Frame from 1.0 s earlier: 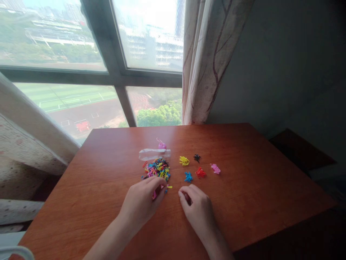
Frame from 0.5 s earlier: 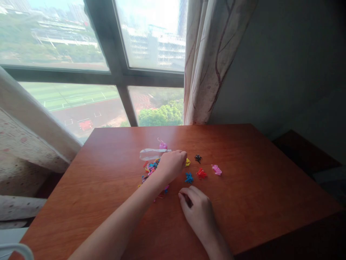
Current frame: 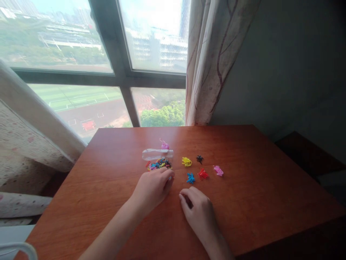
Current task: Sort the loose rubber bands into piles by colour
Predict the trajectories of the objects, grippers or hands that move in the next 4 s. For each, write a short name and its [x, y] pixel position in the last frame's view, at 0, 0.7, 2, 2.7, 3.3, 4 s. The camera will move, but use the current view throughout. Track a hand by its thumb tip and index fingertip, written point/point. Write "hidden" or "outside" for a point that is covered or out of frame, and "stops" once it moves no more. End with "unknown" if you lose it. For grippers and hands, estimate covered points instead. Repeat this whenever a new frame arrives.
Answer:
pink rubber band: hidden [156, 198] [158, 197] [176, 189] [221, 174] [222, 173]
left hand: [170, 178]/[172, 180] [152, 203]/[154, 203] stops
right hand: [184, 196]/[181, 201] [172, 200]/[168, 202] [162, 200]/[159, 205] [182, 195]/[179, 200] [225, 176]/[225, 177] [226, 175]/[225, 176]

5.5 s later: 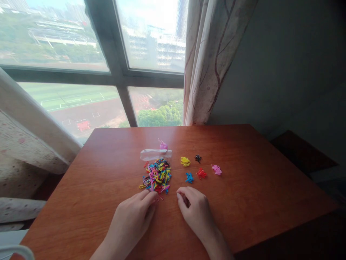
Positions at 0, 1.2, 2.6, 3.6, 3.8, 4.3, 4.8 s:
red rubber band: [161, 198] [162, 198] [203, 172] hidden hidden hidden hidden
pink rubber band: hidden hidden hidden [155, 199] [154, 198] [191, 182] [216, 173]
left hand: [152, 201]/[158, 201] [155, 195]/[156, 201] [199, 172]/[199, 174] [146, 201]/[152, 197] [148, 200]/[154, 197] [148, 201]/[152, 202] [149, 201]/[152, 201]
right hand: [181, 195]/[177, 198] [181, 195]/[177, 198] [182, 198]/[178, 201] [165, 204]/[162, 207] [162, 202]/[159, 206] [197, 185]/[194, 188] [218, 177]/[217, 178]

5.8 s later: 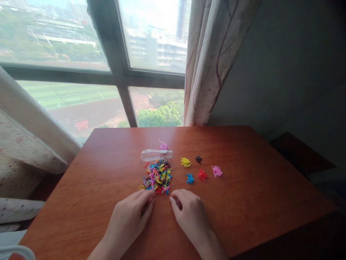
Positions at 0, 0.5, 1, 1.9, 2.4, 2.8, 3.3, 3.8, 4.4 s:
red rubber band: [159, 192] [159, 192] [160, 194] [160, 195] [161, 195] [166, 196] [165, 195] [200, 172] hidden
left hand: [150, 199]/[155, 198] [154, 195]/[158, 193] [153, 198]/[157, 196] [155, 200]/[159, 200] [154, 198]/[159, 199] [160, 201]/[163, 202] [162, 192]/[164, 194] [195, 175]/[197, 177] [170, 183]/[173, 186]

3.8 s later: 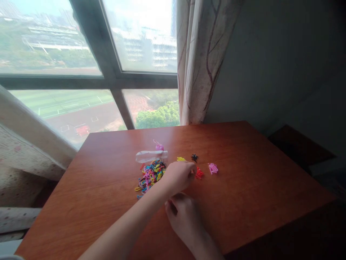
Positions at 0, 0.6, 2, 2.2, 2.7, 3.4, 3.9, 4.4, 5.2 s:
blue rubber band: hidden hidden [158, 201] [158, 201] [157, 201] [188, 175] hidden hidden hidden
red rubber band: hidden hidden hidden hidden hidden hidden hidden [164, 196] [198, 173]
left hand: [190, 174]/[193, 176] [165, 183]/[169, 186] [152, 202]/[156, 205] [152, 203]/[156, 204] [150, 204]/[155, 206] [182, 176]/[185, 178] [161, 187]/[162, 191] [152, 204]/[155, 205] [152, 204]/[156, 206]
right hand: [172, 203]/[167, 205] [172, 200]/[168, 205] [170, 201]/[165, 204] [170, 201]/[165, 203] [170, 200]/[165, 204] [172, 203]/[168, 205] [171, 198]/[166, 198] [171, 197]/[166, 199] [201, 175]/[200, 177]

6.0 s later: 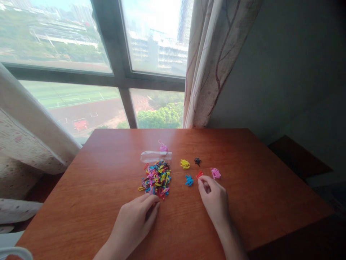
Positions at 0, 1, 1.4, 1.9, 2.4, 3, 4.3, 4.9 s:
red rubber band: [163, 198] [163, 198] [162, 198] [163, 197] [198, 175] [198, 174] hidden hidden
blue rubber band: [167, 194] [167, 194] [167, 194] [167, 194] hidden hidden [165, 194] [183, 186]
left hand: [155, 205]/[159, 207] [159, 203]/[161, 203] [157, 200]/[159, 197] [157, 197]/[160, 198] [192, 174]/[195, 177] [172, 186]/[174, 189] [155, 202]/[159, 203] [155, 202]/[159, 204]
right hand: [201, 180]/[199, 183] [176, 200]/[172, 204] [176, 200]/[172, 204] [176, 200]/[172, 204] [178, 201]/[174, 203] [177, 200]/[173, 204] [172, 196]/[168, 198] [188, 188]/[184, 190]

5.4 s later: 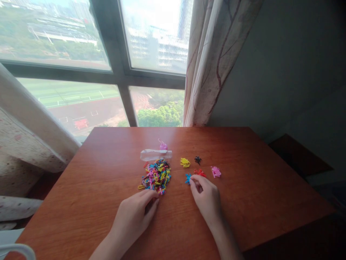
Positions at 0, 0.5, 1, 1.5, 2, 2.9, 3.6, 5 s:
blue rubber band: hidden hidden [162, 193] [160, 199] [161, 208] [162, 204] [164, 205] [160, 203]
pink rubber band: [162, 191] [162, 191] [162, 191] [161, 194] [163, 193] [165, 196] [166, 195] [191, 181]
left hand: [155, 200]/[159, 201] [155, 200]/[159, 201] [155, 198]/[159, 192] [153, 200]/[157, 197] [152, 200]/[157, 197] [158, 210]/[161, 209] [157, 209]/[165, 205] [152, 203]/[157, 204]
right hand: [193, 181]/[190, 181] [190, 184]/[186, 184] [171, 200]/[166, 202] [169, 201]/[163, 200] [168, 200]/[163, 196] [170, 198]/[167, 202] [171, 197]/[168, 202] [197, 185]/[194, 187]

